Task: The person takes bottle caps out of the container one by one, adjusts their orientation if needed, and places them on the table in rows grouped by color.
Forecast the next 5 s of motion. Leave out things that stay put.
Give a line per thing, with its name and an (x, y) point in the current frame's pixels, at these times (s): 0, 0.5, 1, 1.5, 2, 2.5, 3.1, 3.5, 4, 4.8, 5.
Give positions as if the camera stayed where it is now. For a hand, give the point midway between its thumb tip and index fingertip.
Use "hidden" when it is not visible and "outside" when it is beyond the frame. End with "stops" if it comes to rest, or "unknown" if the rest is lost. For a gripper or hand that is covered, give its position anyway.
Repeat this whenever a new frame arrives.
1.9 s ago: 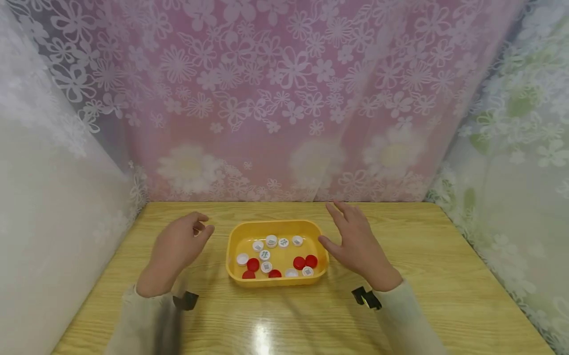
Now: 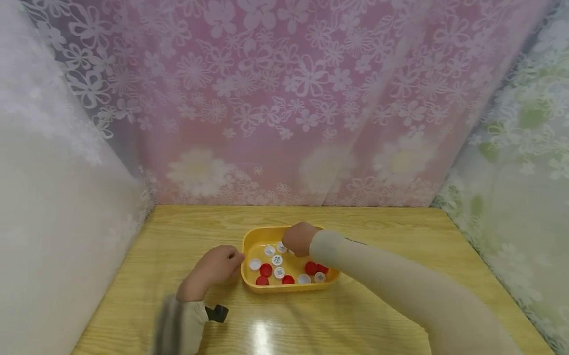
white bottle cap with blue print: hidden hidden (288, 243) (292, 240) (300, 259) (297, 283) (271, 317) (265, 318) stops
left hand: (247, 261) (248, 259) (252, 245) (256, 250) (264, 262) (262, 261) (264, 262) (264, 262) (263, 261) stops
right hand: (300, 251) (296, 253) (295, 243) (297, 240) (306, 258) (303, 284) (280, 320) (273, 318) (266, 310) (272, 318) (274, 318)

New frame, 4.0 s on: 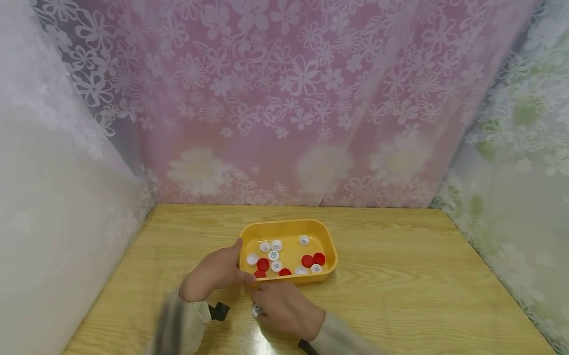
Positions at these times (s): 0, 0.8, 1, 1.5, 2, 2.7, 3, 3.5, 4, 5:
white bottle cap with QR code: (304, 240) (304, 240) (304, 240) (304, 240) (304, 240) (304, 240) (298, 239) (288, 237) (278, 235) (291, 269)
right hand: (260, 306) (266, 313) (267, 314) (270, 316) (270, 314) (311, 236) (311, 239) (307, 241) (284, 240) (294, 270)

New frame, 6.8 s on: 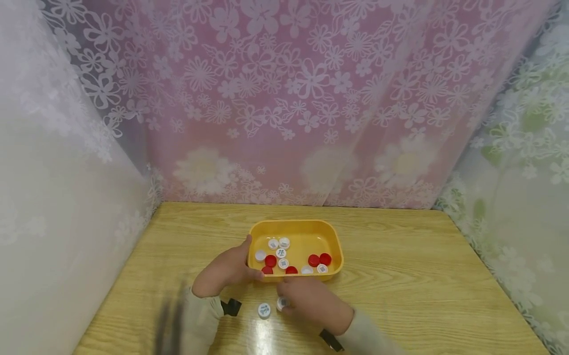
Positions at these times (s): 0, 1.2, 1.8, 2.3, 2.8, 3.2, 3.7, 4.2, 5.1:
right hand: (288, 307) (285, 310) (286, 311) (286, 311) (289, 311) (299, 255) (300, 240) (293, 242) (294, 241)

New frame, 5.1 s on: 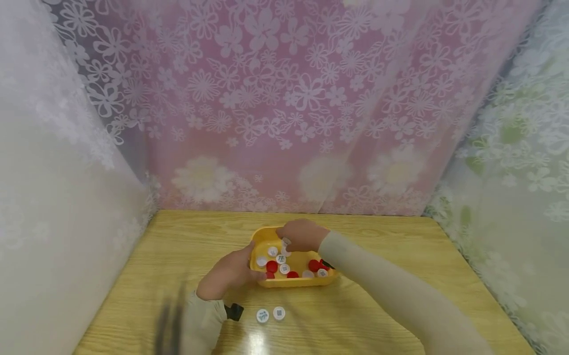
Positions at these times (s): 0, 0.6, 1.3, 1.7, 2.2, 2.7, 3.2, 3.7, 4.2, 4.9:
white bottle cap with QR code: (286, 243) (295, 256) (297, 295) (298, 301) (296, 307) stops
right hand: (291, 247) (295, 260) (300, 300) (303, 303) (302, 308) (299, 313) (298, 314) (298, 313) (311, 286) (322, 270)

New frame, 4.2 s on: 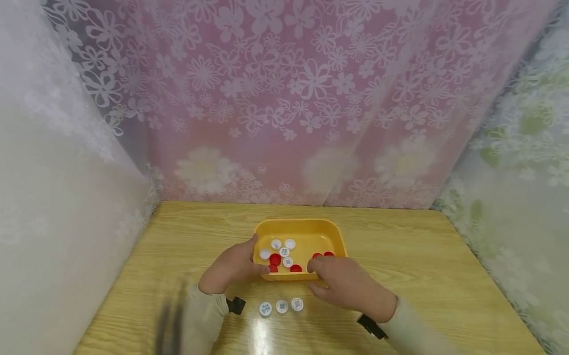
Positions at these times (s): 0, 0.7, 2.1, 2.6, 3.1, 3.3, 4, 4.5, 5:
white bottle cap with QR code: hidden hidden hidden hidden (305, 255) (312, 290) (313, 303) stops
red bottle cap: (317, 255) (317, 255) (302, 253) (293, 249) stops
right hand: (315, 282) (327, 265) (317, 261) (308, 261) (310, 258) (316, 288) (316, 305) (315, 306) (321, 293)

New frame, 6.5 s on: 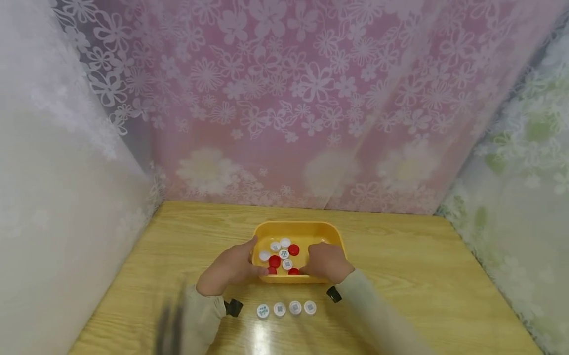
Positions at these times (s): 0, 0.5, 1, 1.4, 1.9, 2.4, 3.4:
white bottle cap with QR code: (287, 264) (287, 264) (288, 258) (289, 252) (290, 245) (310, 247) (325, 248)
right hand: (311, 267) (312, 267) (296, 260) (293, 264) (294, 248) (316, 249) (326, 250)

